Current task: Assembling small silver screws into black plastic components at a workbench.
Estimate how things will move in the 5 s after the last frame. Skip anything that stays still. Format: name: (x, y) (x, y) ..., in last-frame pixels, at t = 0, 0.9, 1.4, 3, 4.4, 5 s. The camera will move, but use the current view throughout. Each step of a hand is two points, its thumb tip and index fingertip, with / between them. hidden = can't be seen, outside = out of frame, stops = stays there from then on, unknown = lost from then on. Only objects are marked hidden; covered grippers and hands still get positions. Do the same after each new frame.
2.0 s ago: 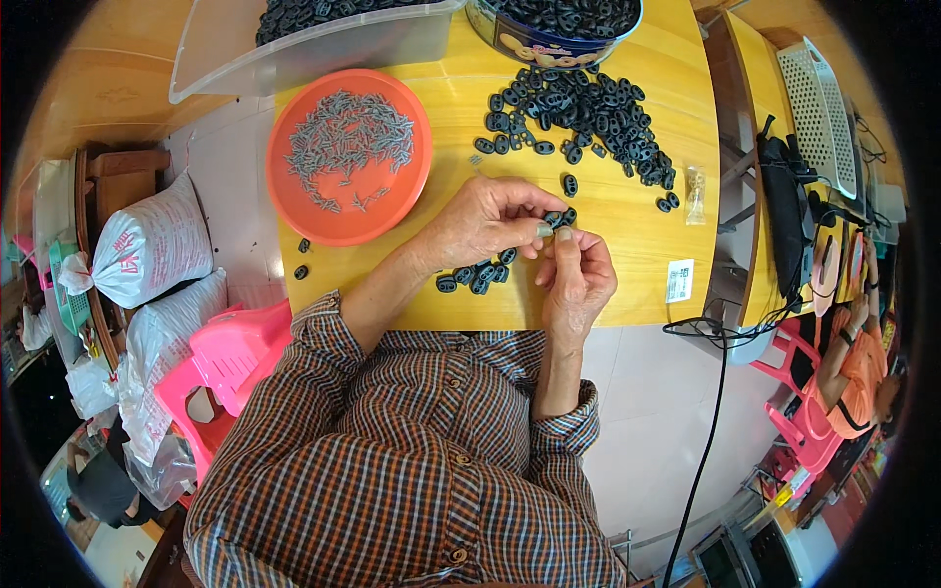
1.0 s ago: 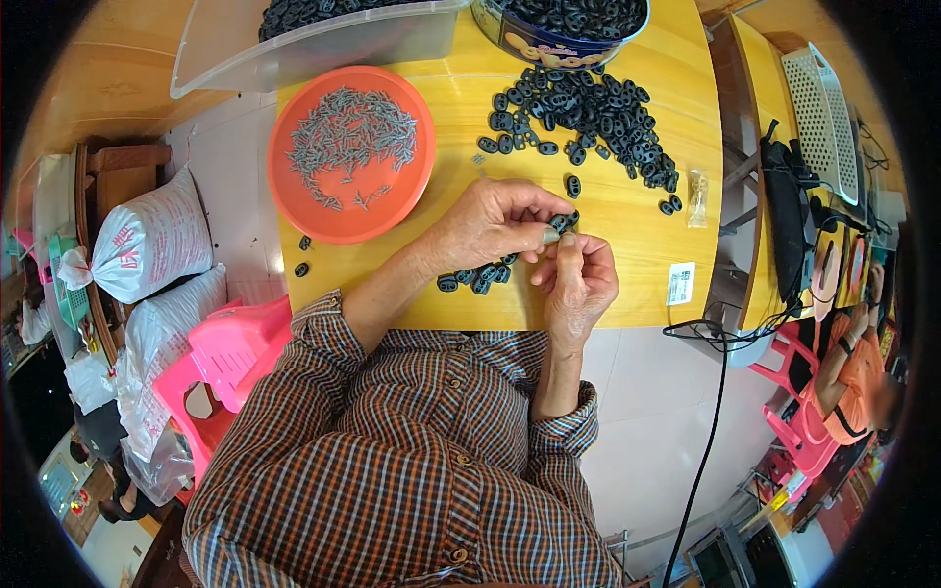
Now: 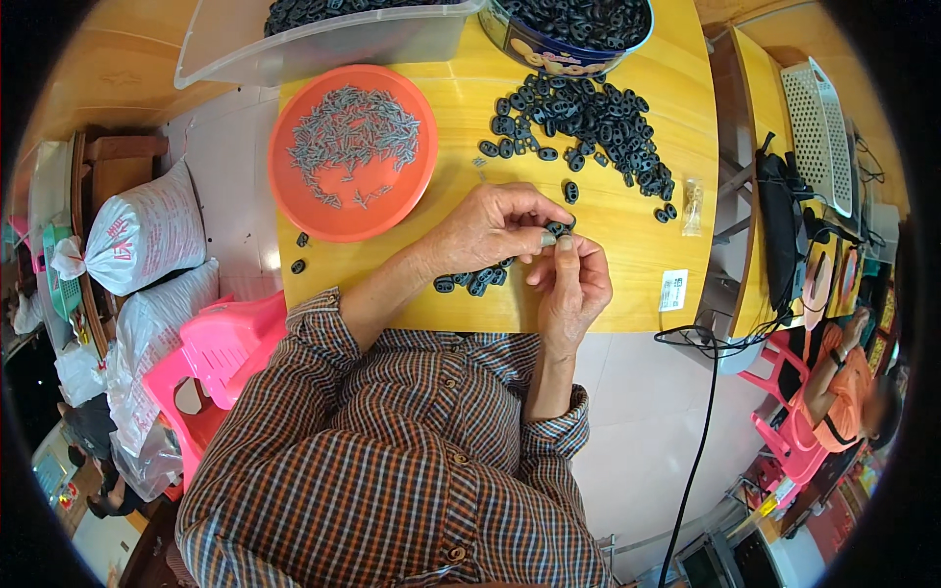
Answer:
black oval plastic shell: (556, 228) (555, 230) (552, 233) (559, 242) (533, 264) (531, 263)
left hand: (547, 239)/(566, 222) (545, 239)/(565, 221) (540, 240)/(567, 224) (547, 250)/(567, 236) (522, 261)/(538, 254) (525, 251)/(527, 260)
right hand: (570, 239)/(560, 244) (571, 243)/(562, 251) (565, 246)/(559, 253) (568, 255)/(561, 261) (546, 275)/(537, 274) (547, 270)/(539, 285)

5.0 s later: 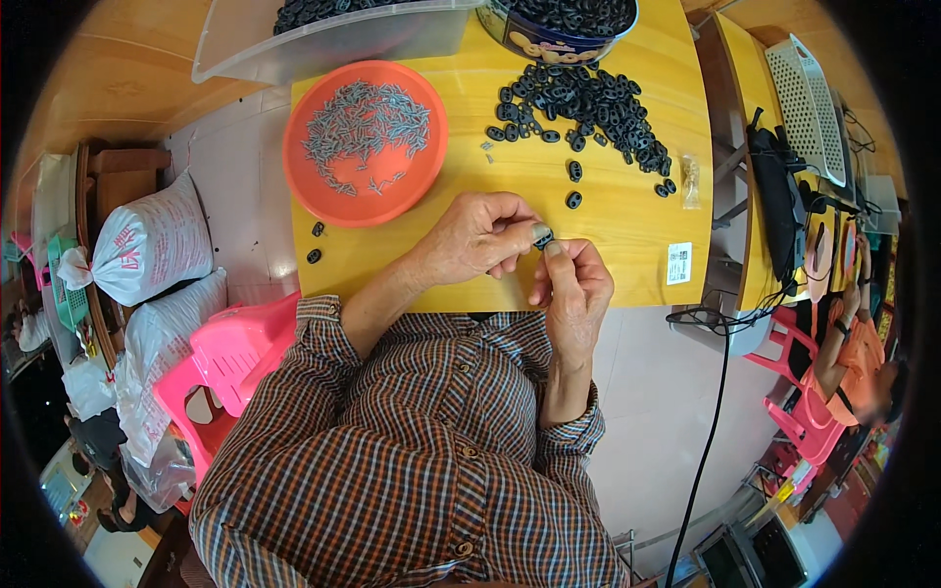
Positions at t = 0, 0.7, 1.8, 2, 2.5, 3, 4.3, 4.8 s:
black oval plastic shell: (543, 238) (508, 229) hidden hidden hidden hidden hidden hidden
left hand: (536, 226)/(538, 236) (499, 235)/(505, 231) (449, 174)/(448, 163) (438, 187)/(445, 174) (489, 281)/(487, 203) (495, 251)/(502, 193) (518, 208)/(521, 203) (514, 179)/(518, 194)
right hand: (558, 243)/(551, 259) (515, 283)/(515, 290) (547, 524)/(545, 512) (492, 430)/(483, 418) (518, 240)/(521, 210) (521, 196)/(522, 180) (551, 206)/(544, 220) (575, 185)/(587, 178)

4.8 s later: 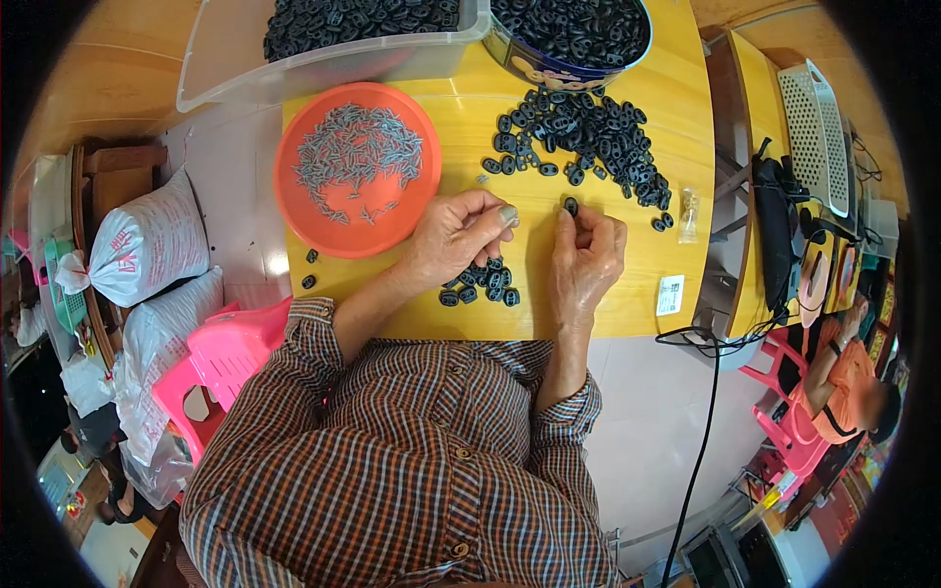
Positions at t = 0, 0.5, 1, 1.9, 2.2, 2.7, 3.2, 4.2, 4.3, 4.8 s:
small flat gray square piece: (482, 178) (482, 178) (482, 178) (496, 195) (513, 225) (513, 225) (513, 225) hidden hidden (550, 234)
left hand: (507, 213)/(511, 227) (500, 213)/(510, 196) (469, 208)/(476, 187) (479, 204)/(483, 193) (480, 201)/(484, 190) (505, 211)/(506, 202) (506, 210)/(513, 193) (504, 215)/(511, 201) (503, 216)/(508, 200) (531, 232)/(533, 230)

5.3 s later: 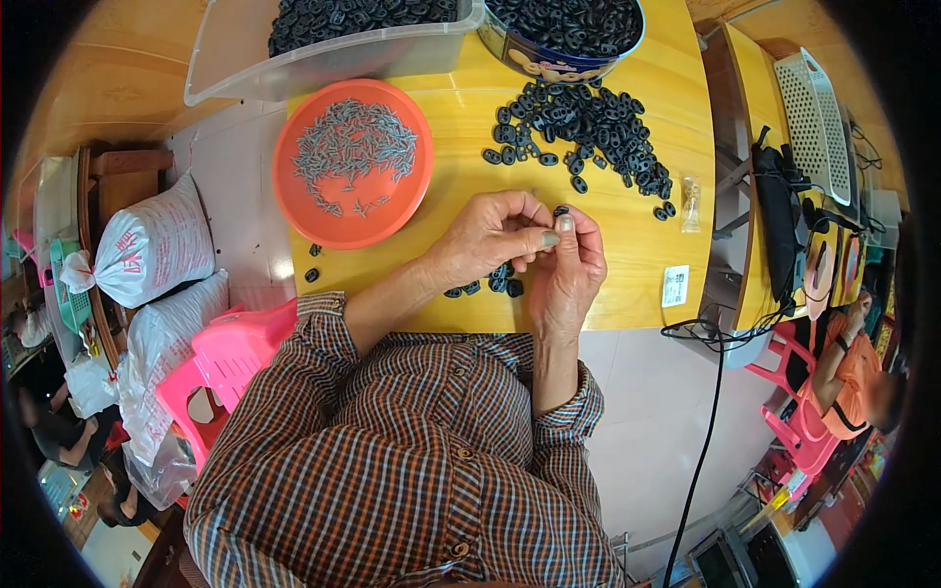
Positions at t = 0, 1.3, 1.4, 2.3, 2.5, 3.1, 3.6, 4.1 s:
left hand: (550, 233)/(553, 229) (531, 212)/(540, 209) (533, 213)/(540, 210) (534, 216)/(541, 214) stops
right hand: (571, 221)/(565, 212) (558, 231)/(551, 231) (558, 230)/(551, 231) (560, 228)/(553, 231) (557, 229)/(550, 232) (554, 228)/(544, 227) (558, 227)/(549, 227) (561, 229)/(553, 232)

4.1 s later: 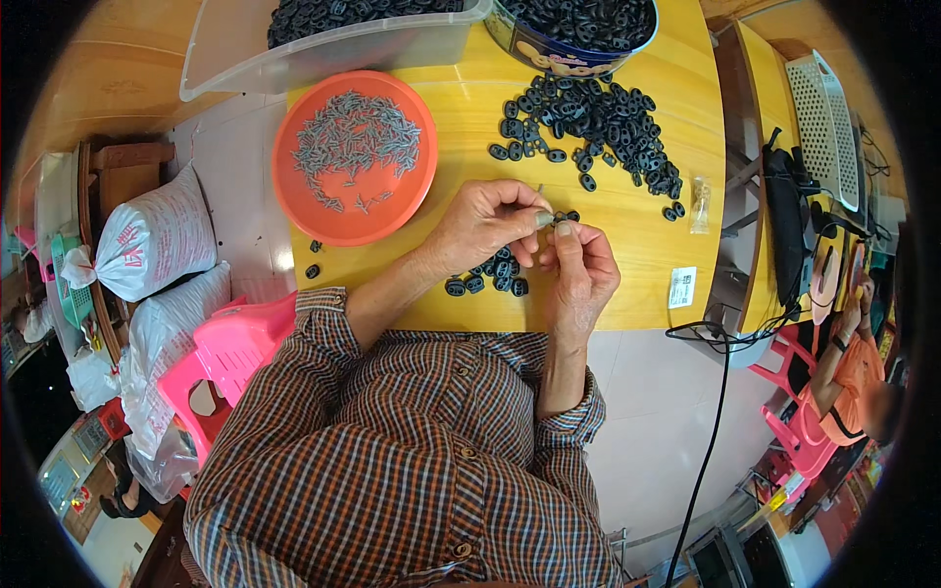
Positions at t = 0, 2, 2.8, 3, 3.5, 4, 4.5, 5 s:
black oval plastic shell: (498, 151) (510, 152) (535, 189) (545, 203) stops
left hand: (542, 215)/(548, 217) (499, 169)/(507, 151) (534, 196)/(543, 184) (538, 213)/(552, 196) (543, 223)/(559, 197) (544, 222)/(558, 194) (535, 201)/(547, 198) (536, 219)/(555, 195)
right hand: (568, 227)/(560, 230) (579, 228)/(571, 236) (586, 231)/(576, 239) (590, 233)/(580, 239) (587, 236)/(577, 242) (584, 236)/(574, 245) stops

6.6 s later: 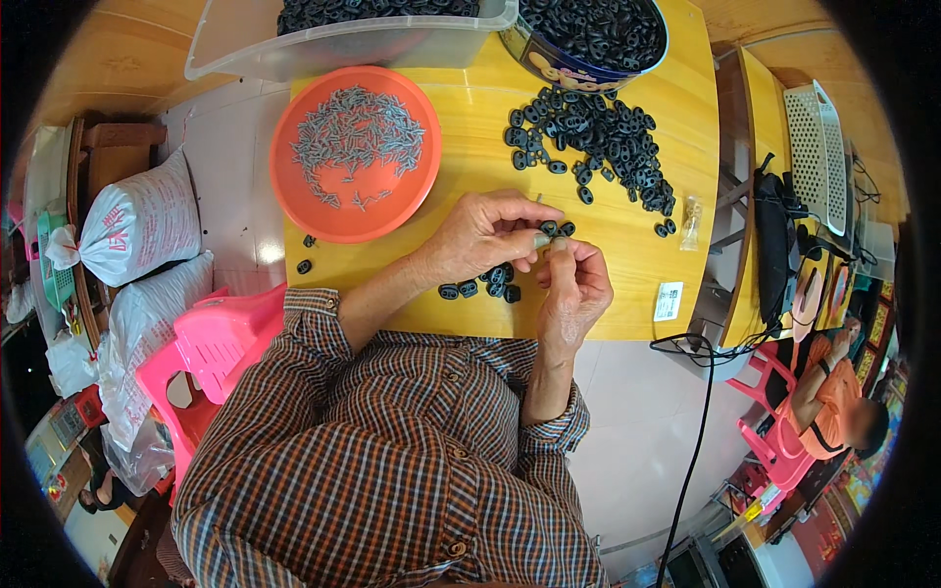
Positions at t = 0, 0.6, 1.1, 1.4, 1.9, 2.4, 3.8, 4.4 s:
black oval plastic shell: (548, 228) (550, 229) (548, 231) (549, 234) (548, 237) (547, 245) (557, 256) (566, 282)
left hand: (537, 237)/(557, 215) (538, 240)/(557, 217) (538, 241)/(558, 221) (538, 241)/(559, 223) (536, 245)/(559, 227) (534, 251)/(556, 234) (543, 260)/(548, 252) (548, 284)/(549, 281)
right hand: (564, 241)/(557, 247) (565, 241)/(557, 249) (563, 245)/(556, 248) (564, 247)/(558, 248) (562, 250)/(554, 254) (556, 252)/(548, 259) (572, 266)/(560, 268) (578, 295)/(567, 304)

